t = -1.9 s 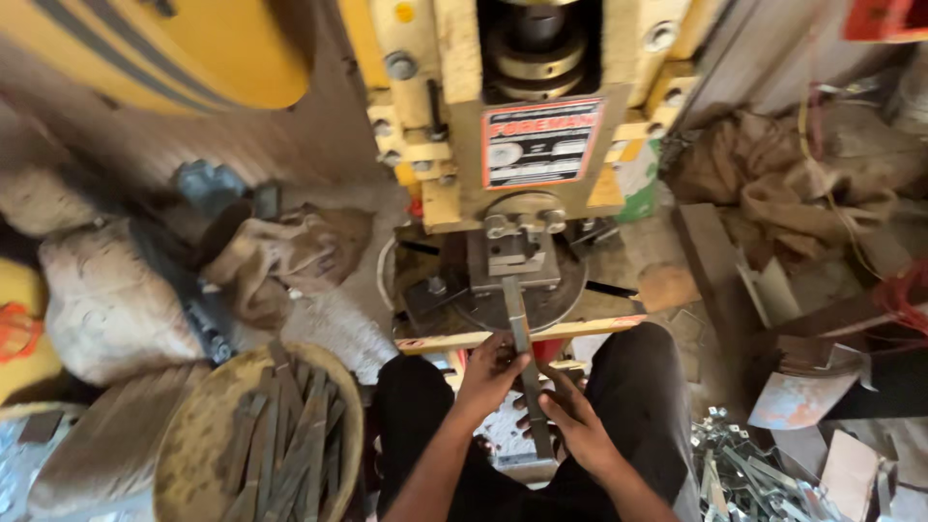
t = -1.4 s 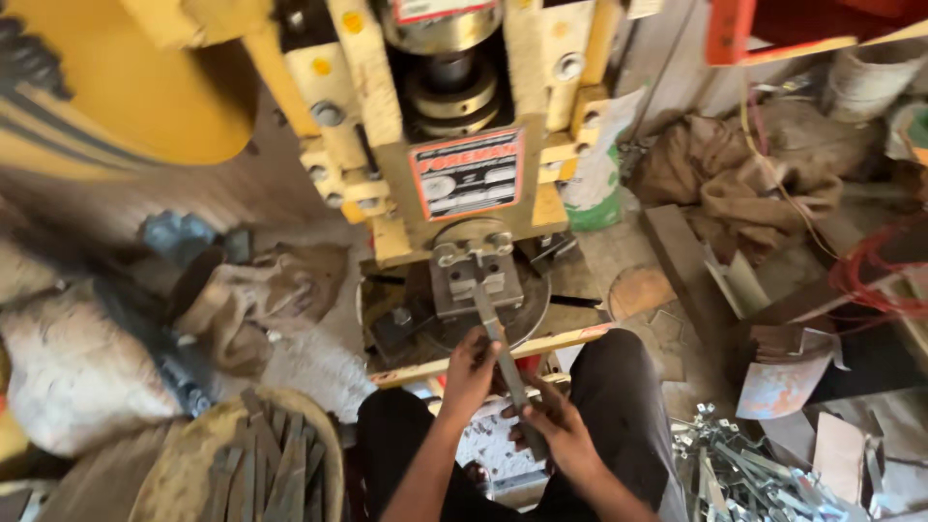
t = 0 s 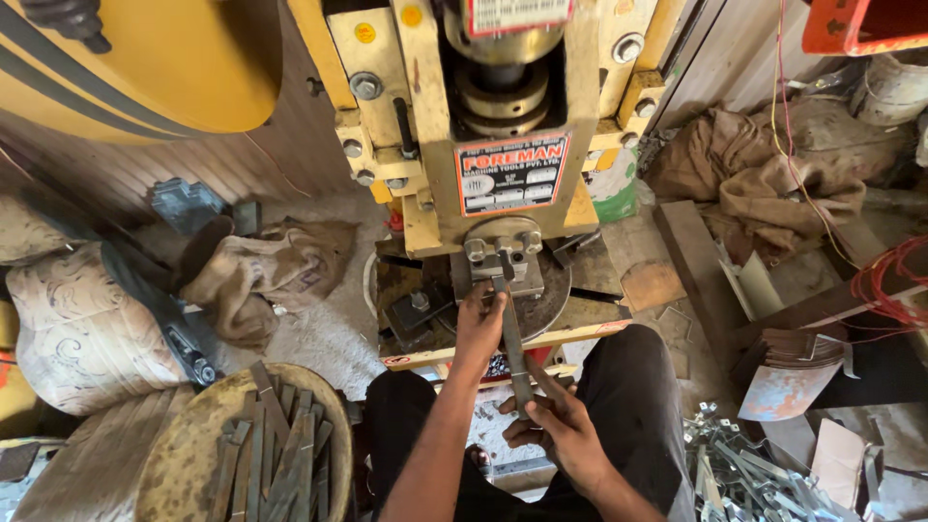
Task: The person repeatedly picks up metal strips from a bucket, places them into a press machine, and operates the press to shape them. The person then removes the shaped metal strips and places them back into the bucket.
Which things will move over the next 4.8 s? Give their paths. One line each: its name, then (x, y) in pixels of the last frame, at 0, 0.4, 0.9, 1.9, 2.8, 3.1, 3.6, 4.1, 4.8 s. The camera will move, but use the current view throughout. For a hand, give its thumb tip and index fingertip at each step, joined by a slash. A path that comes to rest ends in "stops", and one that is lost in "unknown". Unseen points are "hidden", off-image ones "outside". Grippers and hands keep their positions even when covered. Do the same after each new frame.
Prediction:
flat grey metal strip: (513, 349) (517, 350) (536, 385) (512, 350) (512, 354) (420, 423) hidden hidden hidden
flat grey metal strip: hidden hidden hidden hidden hidden hidden (288, 452) (402, 412) (524, 346)
left hand: (505, 293)/(505, 286) (508, 308)/(489, 297) (540, 373)/(535, 368) (504, 295)/(499, 287) (506, 303)/(503, 297) (422, 402)/(418, 392) (301, 487)/(280, 495) (407, 405)/(409, 397) (523, 339)/(518, 338)
right hand: (530, 404)/(527, 364) (531, 398)/(521, 386) (578, 387)/(555, 373) (523, 409)/(527, 362) (518, 389)/(509, 376) (510, 435)/(498, 430) (491, 422)/(480, 417) (504, 429)/(493, 415) (544, 390)/(539, 363)

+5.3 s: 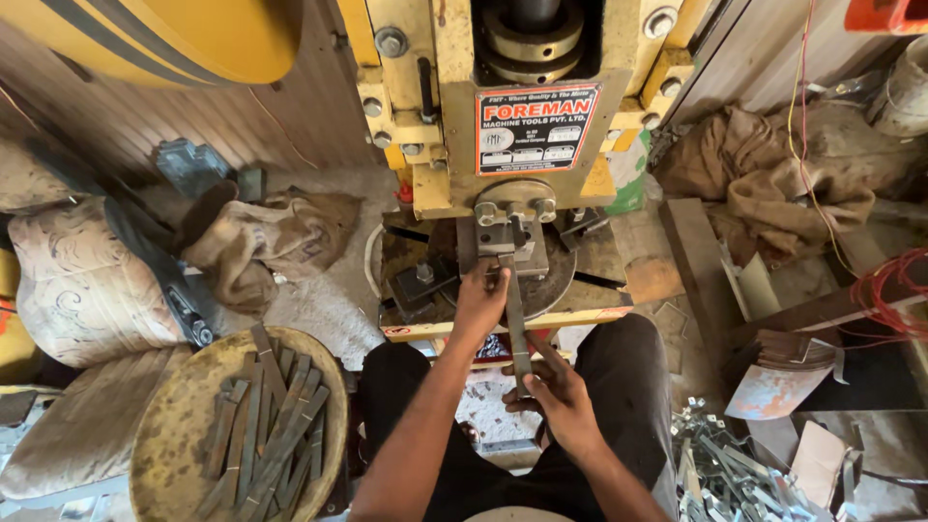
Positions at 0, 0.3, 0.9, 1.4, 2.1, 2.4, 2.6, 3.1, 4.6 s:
flat grey metal strip: (516, 328) (516, 327) (525, 328) (559, 371) (525, 312) (523, 314) (514, 333) (512, 329) hidden
left hand: (509, 270)/(501, 266) (508, 265)/(502, 263) (518, 276)/(503, 277) (540, 372)/(542, 351) (528, 313)/(520, 301) (522, 303)/(516, 299) (507, 283)/(502, 278) (506, 279)/(501, 270) (265, 470)/(258, 469)
right hand: (527, 376)/(529, 334) (526, 373)/(527, 331) (538, 366)/(541, 334) (606, 371)/(554, 373) (541, 370)/(537, 345) (537, 369)/(536, 334) (523, 389)/(526, 342) (520, 383)/(525, 336) (490, 396)/(478, 384)

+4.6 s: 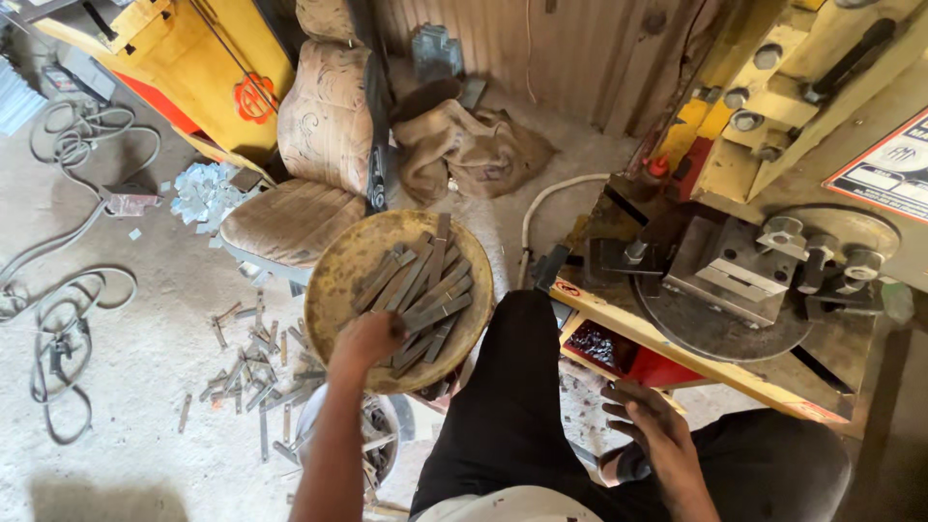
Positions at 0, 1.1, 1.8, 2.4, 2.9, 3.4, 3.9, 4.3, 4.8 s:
flat grey metal strip: (420, 319) (678, 366) (692, 357) (695, 362) (697, 362) (693, 449) (699, 357) (689, 369) (690, 358)
left hand: (405, 334)/(399, 329) (691, 369)/(686, 366) (714, 310)/(710, 299) (718, 309)/(716, 299) (717, 310)/(717, 299) (683, 415)/(733, 409) (707, 356)/(698, 346) (710, 316)/(697, 311) (711, 304)/(706, 295)
right hand: (631, 403)/(619, 385) (679, 416)/(677, 393) (680, 416)/(699, 379) (684, 415)/(702, 377) (692, 417)/(709, 376) (710, 473)/(683, 424) (681, 417)/(697, 384) (683, 421)/(697, 386) (685, 416)/(700, 378)

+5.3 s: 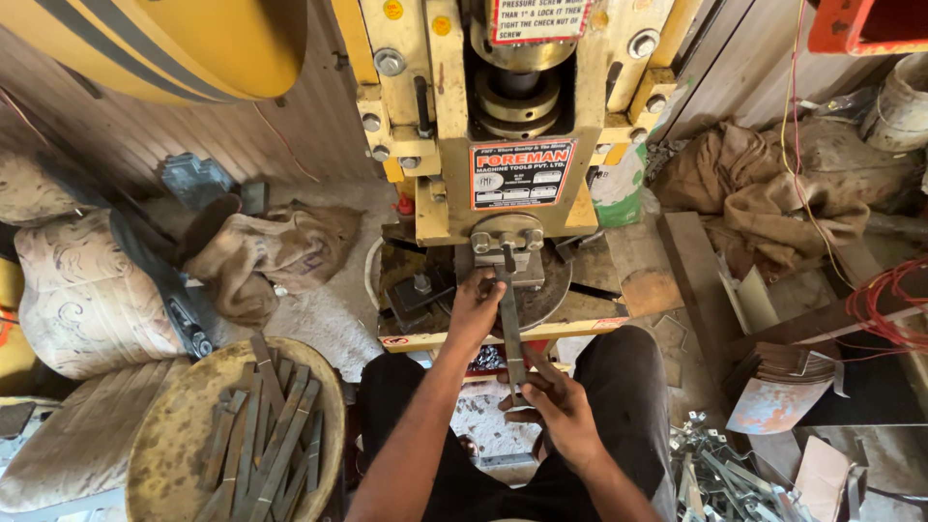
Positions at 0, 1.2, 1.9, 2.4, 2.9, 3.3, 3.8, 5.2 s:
flat grey metal strip: hidden hidden (380, 420) (517, 333) (507, 333) (511, 335) (513, 336) (504, 332)
left hand: (505, 284)/(501, 280) (284, 456)/(263, 454) (358, 391)/(374, 381) (514, 327)/(519, 322) (503, 283)/(497, 272) (505, 283)/(503, 276) (506, 290)/(488, 282) (498, 285)/(491, 276)
right hand: (528, 387)/(526, 348) (465, 443)/(451, 431) (488, 429)/(476, 417) (534, 390)/(534, 362) (517, 391)/(519, 350) (523, 390)/(524, 350) (523, 376)/(512, 359) (519, 395)/(519, 356)

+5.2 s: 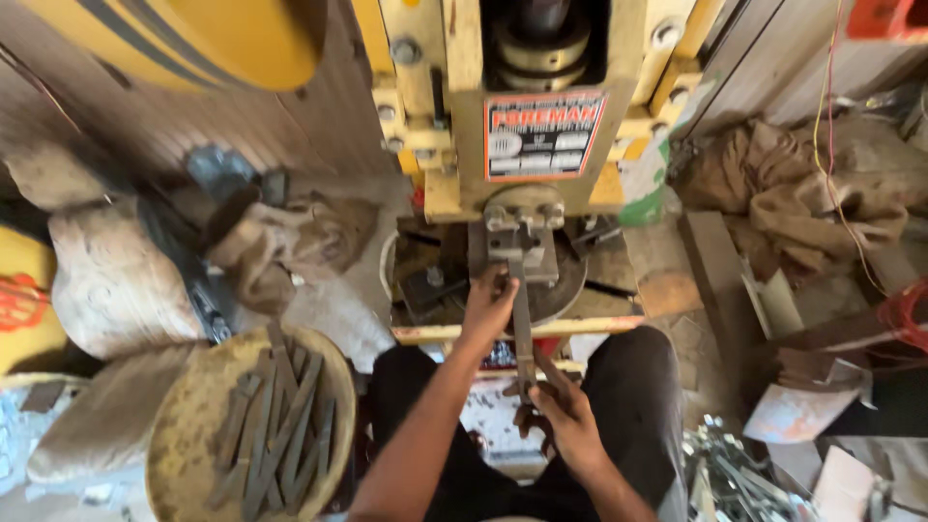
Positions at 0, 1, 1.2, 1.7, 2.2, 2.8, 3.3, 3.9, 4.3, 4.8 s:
flat grey metal strip: (522, 331) (526, 330) (485, 366) hidden hidden hidden hidden hidden hidden hidden
flat grey metal strip: (290, 421) (290, 421) (290, 421) (290, 421) (299, 411) (510, 369) (543, 331) (520, 333) (521, 335) (526, 337)
left hand: (517, 284)/(510, 275) (520, 286)/(515, 285) (491, 335)/(491, 328) (266, 491)/(267, 485) (309, 416)/(291, 409) (499, 323)/(500, 318) (545, 331)/(542, 323) (516, 281)/(516, 272) (516, 280)/(516, 272) (520, 297)/(508, 279)
right hand: (536, 394)/(537, 355) (535, 394)/(532, 359) (520, 417)/(506, 404) (505, 406)/(493, 397) (525, 408)/(512, 398) (532, 394)/(516, 386) (549, 388)/(558, 349) (527, 388)/(534, 346) (529, 384)/(535, 346) (534, 385)/(521, 366)

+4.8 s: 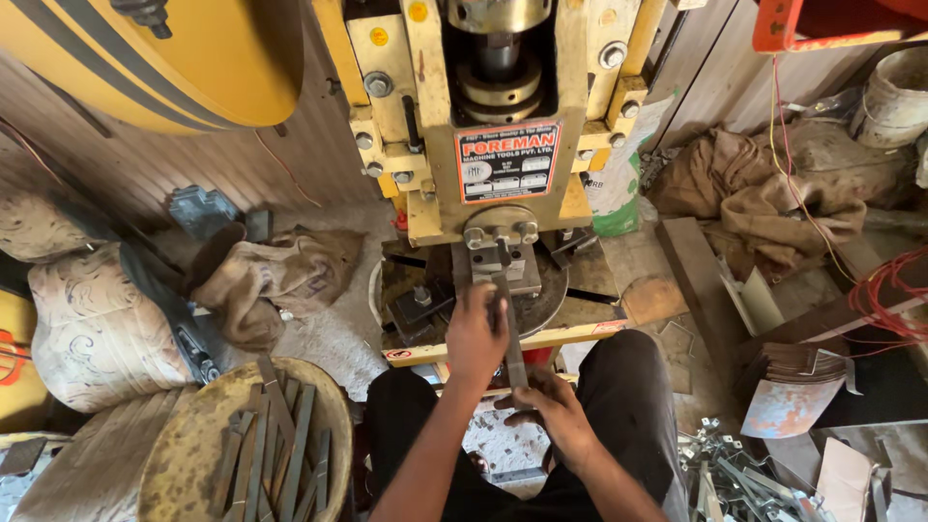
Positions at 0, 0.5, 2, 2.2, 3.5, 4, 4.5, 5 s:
flat grey metal strip: (512, 341) (506, 367) (508, 338) (508, 341) hidden hidden hidden hidden
rusty brown metal strip: (276, 396) (276, 396) (276, 396) (276, 396) (276, 396) (262, 385) (263, 369) (499, 335)
left hand: (504, 302)/(491, 285) (510, 339)/(503, 339) (500, 285)/(495, 281) (500, 285)/(497, 282) (271, 451)/(236, 452) (299, 406)/(260, 407) (285, 388)/(272, 382) (506, 337)/(510, 338)
right hand: (522, 389)/(508, 371) (526, 376)/(518, 352) (522, 377)/(518, 343) (521, 378)/(517, 343) (491, 410)/(479, 403) (497, 398)/(487, 393) (518, 404)/(507, 397) (525, 401)/(525, 363)

